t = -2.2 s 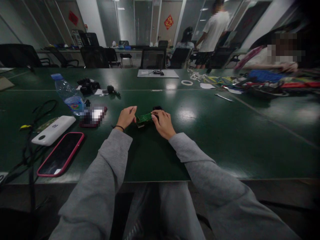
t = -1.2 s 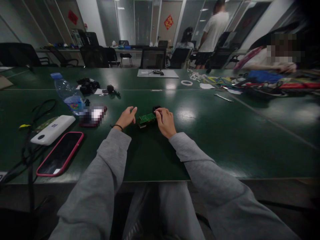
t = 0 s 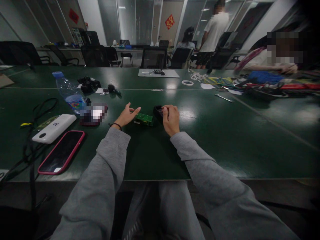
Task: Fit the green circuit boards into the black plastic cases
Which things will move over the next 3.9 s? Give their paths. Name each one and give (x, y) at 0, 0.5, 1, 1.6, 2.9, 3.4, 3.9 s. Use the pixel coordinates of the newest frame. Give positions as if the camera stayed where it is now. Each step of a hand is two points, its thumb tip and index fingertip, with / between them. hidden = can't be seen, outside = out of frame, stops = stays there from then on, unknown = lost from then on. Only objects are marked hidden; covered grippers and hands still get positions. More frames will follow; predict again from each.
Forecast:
black plastic case: (158, 112) (159, 112) (158, 112) (157, 112) (159, 112) (201, 121) (290, 139)
left hand: (140, 108)/(130, 103) (148, 118)/(137, 105) (139, 110)/(136, 104) (138, 110)/(137, 106) (136, 108)/(136, 106) stops
right hand: (165, 108)/(162, 109) (159, 113)/(164, 107) (159, 116)/(161, 109) (158, 118)/(160, 110) (158, 114)/(165, 109) unknown

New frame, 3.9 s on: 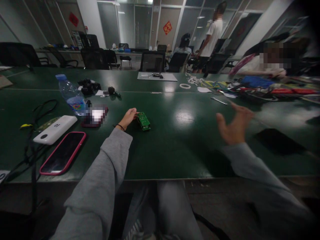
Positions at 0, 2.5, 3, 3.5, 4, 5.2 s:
green circuit board with small screen: (143, 121) hidden hidden (245, 120) (145, 114) (147, 118)
black plastic case: (279, 141) (279, 141) (255, 128) (245, 123) (145, 117) (147, 117)
left hand: (136, 109)/(137, 109) (137, 110)/(139, 111) (137, 111)/(139, 112) (137, 110)/(139, 111) (149, 115)/(146, 111) (148, 121)/(147, 106)

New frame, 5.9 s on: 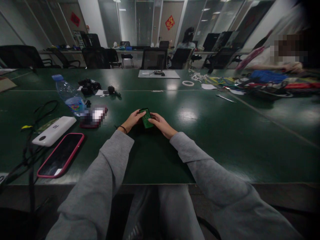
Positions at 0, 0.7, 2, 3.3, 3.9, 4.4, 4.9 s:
green circuit board with small screen: (147, 119) (146, 118) hidden (138, 114) (140, 116) (143, 119) (147, 114)
black plastic case: (146, 118) (145, 118) (142, 116) (155, 114) stops
left hand: (146, 112)/(147, 111) (146, 112)/(147, 109) (136, 103)/(152, 110) (130, 102)/(142, 107) (140, 106)/(145, 106) (143, 108)/(150, 108) (145, 109)/(149, 112)
right hand: (148, 119)/(147, 114) (147, 120)/(148, 112) (143, 124)/(144, 111) (155, 117)/(158, 110) (148, 119)/(149, 111) (145, 121)/(145, 117) (148, 117)/(150, 114)

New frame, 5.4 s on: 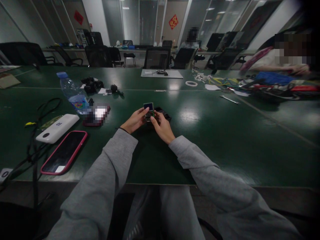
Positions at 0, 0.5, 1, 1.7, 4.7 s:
black plastic case: (163, 114) (163, 114) (163, 114) (159, 113) (302, 143)
right hand: (151, 118)/(152, 111) (151, 119)/(152, 112) (151, 119)/(152, 113) (157, 115)/(155, 110) unknown

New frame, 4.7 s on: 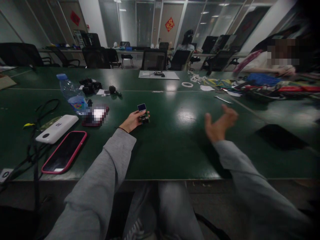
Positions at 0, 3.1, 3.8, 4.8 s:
green circuit board with small screen: (143, 113) hidden (151, 114) (148, 111)
black plastic case: (281, 137) (228, 114) (151, 114) (150, 112)

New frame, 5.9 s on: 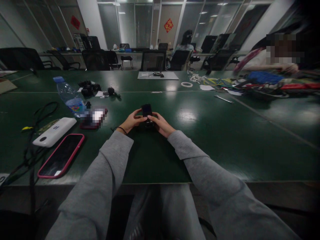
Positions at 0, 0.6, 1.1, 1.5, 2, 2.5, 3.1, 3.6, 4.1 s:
green circuit board with small screen: (147, 114) (150, 114) (157, 116) (154, 118) (152, 116) stops
black plastic case: (147, 116) (150, 116) (156, 117) (154, 121) (152, 117) stops
left hand: (147, 118)/(144, 109) (148, 117)/(145, 110) (150, 122)/(147, 118) (148, 118)/(148, 118) (152, 112)/(152, 114) (154, 121)/(152, 114) (152, 119)/(150, 112) stops
right hand: (148, 116)/(149, 114) (150, 117)/(150, 115) (155, 116)/(158, 117) (154, 120)/(154, 120) (154, 117)/(152, 114) (153, 117)/(153, 111) (154, 116)/(153, 112) (155, 116)/(154, 113) (154, 118)/(154, 112)

